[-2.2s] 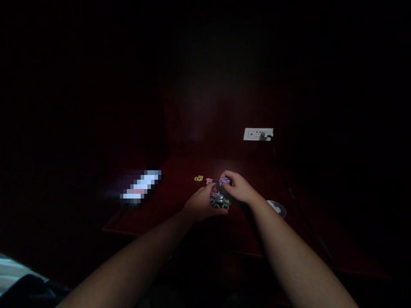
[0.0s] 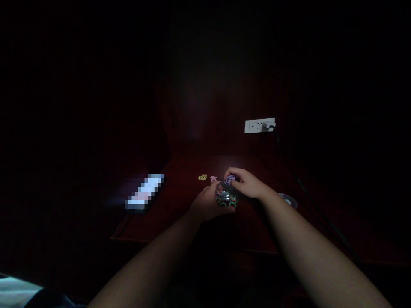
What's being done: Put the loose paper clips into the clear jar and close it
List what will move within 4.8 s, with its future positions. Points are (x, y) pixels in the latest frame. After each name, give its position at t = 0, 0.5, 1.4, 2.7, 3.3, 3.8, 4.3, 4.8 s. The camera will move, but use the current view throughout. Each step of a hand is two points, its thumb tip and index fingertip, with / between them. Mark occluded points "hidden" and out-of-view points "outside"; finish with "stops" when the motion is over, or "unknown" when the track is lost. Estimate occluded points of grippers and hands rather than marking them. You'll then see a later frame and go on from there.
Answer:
right hand: (232, 183)/(225, 181) (227, 178)/(222, 181) (228, 178)/(229, 178) (230, 173)/(233, 172) (230, 173)/(232, 172) (226, 180)/(227, 181) (227, 182)/(225, 182) (228, 179)/(227, 178)

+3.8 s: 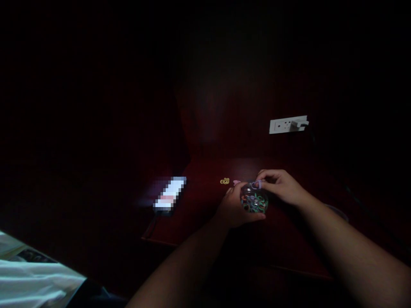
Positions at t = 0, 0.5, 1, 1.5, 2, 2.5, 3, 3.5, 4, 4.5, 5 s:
clear plastic jar: (254, 198) (253, 197) (253, 196) (254, 196) (254, 197) (255, 197) (255, 197) (253, 195) (259, 208) (260, 211) (257, 203)
bunch of pink clips: (236, 182) (236, 182) (236, 182) (236, 182) (236, 182) (236, 182) (236, 182) (236, 182) (236, 182) (238, 184) (251, 182)
left hand: (265, 220)/(249, 185) (265, 218)/(247, 185) (263, 216)/(249, 184) (263, 217)/(250, 184) (261, 218)/(250, 183) (265, 219)/(251, 184) (265, 219)/(251, 184) (259, 216)/(248, 182) (269, 233)/(263, 196) (268, 239)/(265, 199) (266, 226)/(257, 191)
right hand: (257, 185)/(257, 186) (257, 186)/(254, 187) (258, 183)/(257, 182) (259, 179)/(257, 177) (259, 180)/(261, 179) (258, 184)/(255, 182) (258, 182)/(255, 180) (260, 189)/(258, 185) (256, 180)/(253, 172) (238, 187)/(232, 184) (251, 183)/(248, 184)

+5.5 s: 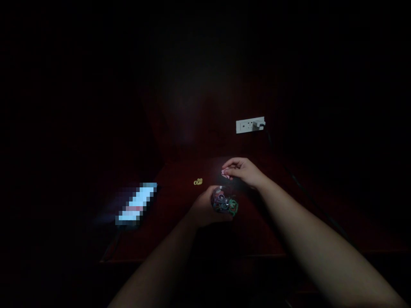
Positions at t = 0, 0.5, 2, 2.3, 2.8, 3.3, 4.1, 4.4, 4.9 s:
bunch of pink clips: (225, 174) (224, 184) (226, 183) (227, 180) (226, 182) (224, 182) (225, 182) (226, 183) (228, 187)
right hand: (224, 173)/(223, 169) (224, 181)/(223, 178) (224, 183)/(223, 180) (225, 179)/(225, 176) (224, 182)/(227, 179) (223, 182)/(226, 179) (224, 182)/(224, 179) (224, 180)/(225, 179) (223, 182)/(225, 183)

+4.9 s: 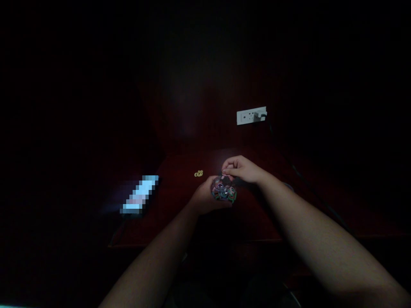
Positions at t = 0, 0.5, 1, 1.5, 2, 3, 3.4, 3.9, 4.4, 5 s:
clear plastic jar: (223, 189) (224, 190) (223, 190) (197, 201) (198, 200) (198, 197) (198, 197) (208, 189) (220, 179) (220, 181)
bunch of yellow clips: (198, 173) (198, 173) (198, 173) (198, 173) (199, 175) (217, 176) (217, 181) (218, 168) (223, 164) (228, 159)
left hand: (232, 207)/(223, 180) (231, 209)/(222, 181) (232, 209)/(220, 181) (205, 220)/(194, 191) (205, 219)/(195, 190) (206, 213)/(197, 186) (206, 212)/(196, 186) (215, 203)/(203, 179) (227, 192)/(215, 171) (226, 196)/(217, 173)
right hand: (222, 173)/(224, 174) (221, 175)/(223, 175) (231, 159)/(228, 163) (198, 184)/(198, 168) (196, 177)/(199, 178) (215, 172)/(219, 177) (216, 182)/(218, 183) (218, 165)/(219, 168) (222, 159)/(220, 162) (228, 150)/(226, 159)

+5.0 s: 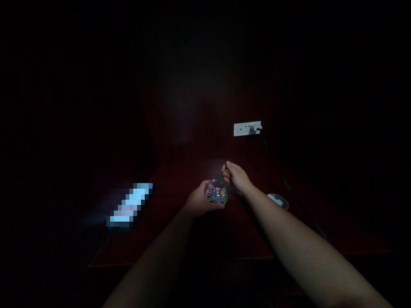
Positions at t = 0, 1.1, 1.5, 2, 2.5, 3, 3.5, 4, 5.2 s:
bunch of yellow clips: (226, 169) (223, 171) (221, 172) (220, 175) (222, 173) (224, 171) (228, 166) (225, 168) hidden
right hand: (226, 161)/(224, 170) (223, 166)/(224, 168) (218, 169)/(219, 172) (214, 181)/(213, 177) (220, 169)/(216, 173) (225, 173)/(224, 175) (226, 166)/(224, 168) (222, 170)/(224, 171) (218, 170)/(222, 178)

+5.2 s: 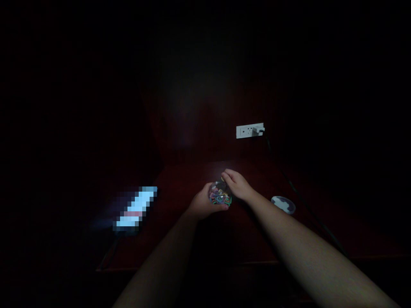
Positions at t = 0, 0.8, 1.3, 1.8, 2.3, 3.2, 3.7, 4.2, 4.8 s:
left hand: (227, 209)/(217, 185) (227, 210)/(217, 185) (227, 209)/(217, 184) (226, 209)/(217, 185) (227, 209)/(217, 185) (226, 209)/(218, 185) (227, 213)/(220, 187) (230, 218)/(223, 188) (229, 214)/(221, 188)
right hand: (222, 174)/(226, 182) (226, 171)/(229, 180) (227, 173)/(229, 178) (221, 177)/(219, 180) (220, 180)/(221, 177) (232, 174)/(231, 172) (234, 173)/(235, 167) (227, 177)/(227, 173) (221, 177)/(223, 176)

